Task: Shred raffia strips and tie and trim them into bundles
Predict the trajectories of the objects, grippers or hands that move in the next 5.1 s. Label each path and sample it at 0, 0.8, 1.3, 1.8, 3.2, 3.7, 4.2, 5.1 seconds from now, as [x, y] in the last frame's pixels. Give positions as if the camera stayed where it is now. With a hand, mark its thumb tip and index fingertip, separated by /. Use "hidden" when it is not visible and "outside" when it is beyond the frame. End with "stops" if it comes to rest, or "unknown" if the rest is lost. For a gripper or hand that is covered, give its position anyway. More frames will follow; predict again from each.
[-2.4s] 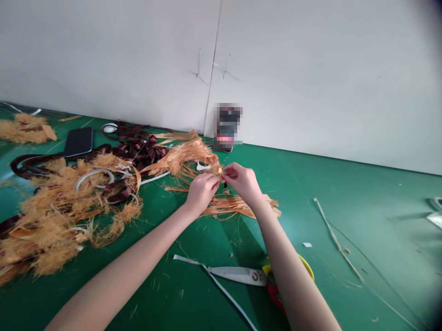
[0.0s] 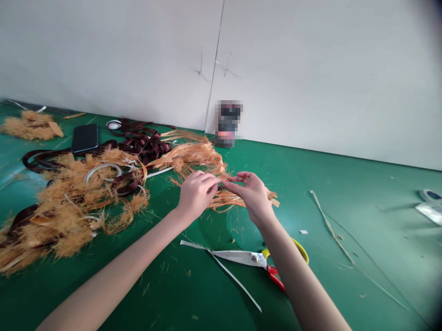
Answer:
large bundle of tan raffia strips: [195, 154] [196, 154] [196, 155] [196, 155] [188, 152] [186, 152] [195, 152] [195, 154]
left hand: [218, 183]/[222, 183] [219, 176]/[218, 176] [225, 177]/[220, 177] [221, 182]/[218, 176] [224, 175]/[221, 183] [227, 167]/[230, 170] [206, 177]/[212, 166] [215, 181]/[222, 167]
right hand: [223, 182]/[239, 175] [228, 172]/[235, 174] [226, 176]/[233, 173] [220, 182]/[232, 178] [224, 187]/[241, 177] [224, 182]/[240, 177] [226, 175]/[239, 174] [225, 168]/[235, 173]

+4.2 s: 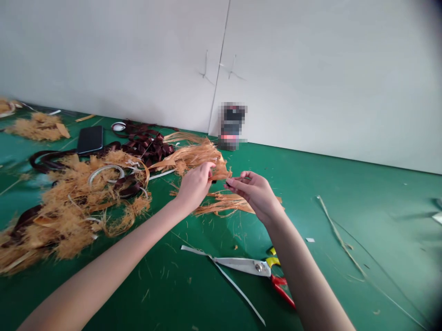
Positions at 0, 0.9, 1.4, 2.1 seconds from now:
large bundle of tan raffia strips: [198, 155] [198, 158] [202, 158] [205, 163]
small bunch of shredded raffia strips: [231, 204] [231, 204] [231, 204] [231, 215]
left hand: [208, 180]/[215, 170] [217, 184]/[225, 171] [173, 175]/[180, 169] [210, 217]/[208, 204]
right hand: [229, 180]/[243, 178] [228, 172]/[238, 177] [240, 176]/[243, 173] [247, 210]/[251, 194]

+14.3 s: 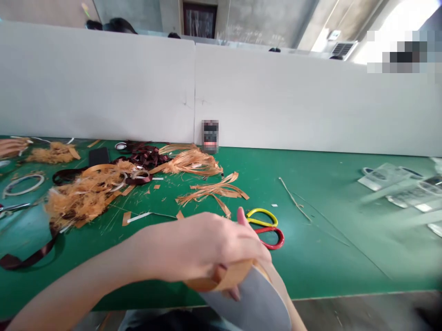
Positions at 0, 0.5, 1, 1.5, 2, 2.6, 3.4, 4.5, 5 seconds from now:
white spool of tan ribbon: [243, 294] [239, 269] [147, 180] [132, 208] [132, 213] stops
scissors with red and yellow handles: [253, 229] [253, 229] [253, 229] [253, 229] [253, 229] [253, 229] [253, 229] [277, 245] [278, 267]
length of tan ribbon: [228, 276] [203, 208] [277, 182] [268, 219] [292, 194] [297, 204] [267, 216] [250, 213] [253, 215]
left hand: [227, 260]/[269, 271] [222, 263]/[268, 262] [146, 192]/[159, 182] [143, 218]/[155, 206] [187, 230]/[192, 228] [99, 205]/[109, 198] [202, 238]/[204, 219] [207, 238]/[212, 228] [219, 235]/[222, 220]

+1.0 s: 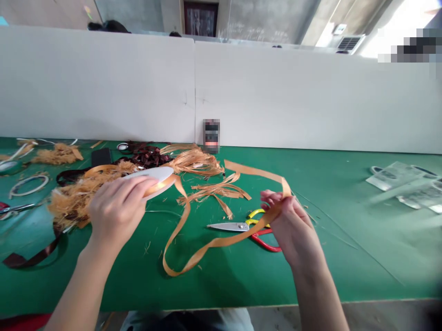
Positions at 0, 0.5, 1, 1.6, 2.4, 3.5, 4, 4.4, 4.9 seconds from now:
white spool of tan ribbon: [146, 182] [132, 210] [131, 214] stops
scissors with red and yellow handles: [242, 227] [242, 227] [242, 227] [242, 227] [242, 227] [281, 247] [282, 271] [267, 268] [249, 265]
length of tan ribbon: [280, 183] [271, 222] [296, 196] [301, 206] [270, 218] [253, 215] [255, 217] [257, 221] [258, 222]
left hand: [146, 194]/[159, 183] [143, 219]/[155, 207] [187, 232]/[193, 230] [100, 207]/[110, 200] [203, 239]/[205, 220] [208, 240]/[213, 229] [221, 237]/[223, 222] [224, 235]/[226, 218] [221, 234]/[226, 222]
right hand: [287, 196]/[273, 199] [284, 215]/[276, 216] [327, 197]/[323, 198] [310, 204]/[311, 204] [266, 239]/[264, 229] [292, 275]/[292, 271] [310, 297]/[274, 319] unknown

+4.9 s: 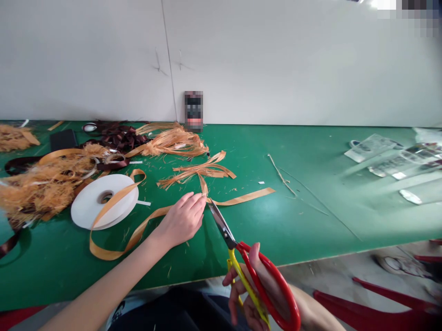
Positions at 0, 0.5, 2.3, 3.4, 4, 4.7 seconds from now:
scissors with red and yellow handles: [229, 239] [226, 235] [258, 198] [232, 180] stops
length of tan ribbon: [240, 199] [236, 192] [236, 197] [202, 185] [197, 189] [196, 171]
left hand: [203, 214]/[209, 201] [202, 213]/[209, 211] [207, 202]/[209, 206] [194, 147]/[195, 152] [196, 153]/[192, 160] [193, 149]/[190, 158]
right hand: [241, 263]/[227, 285] [241, 238]/[236, 281] [251, 205]/[257, 223] [198, 149]/[199, 156] [196, 147]/[202, 154] [197, 141]/[202, 151]

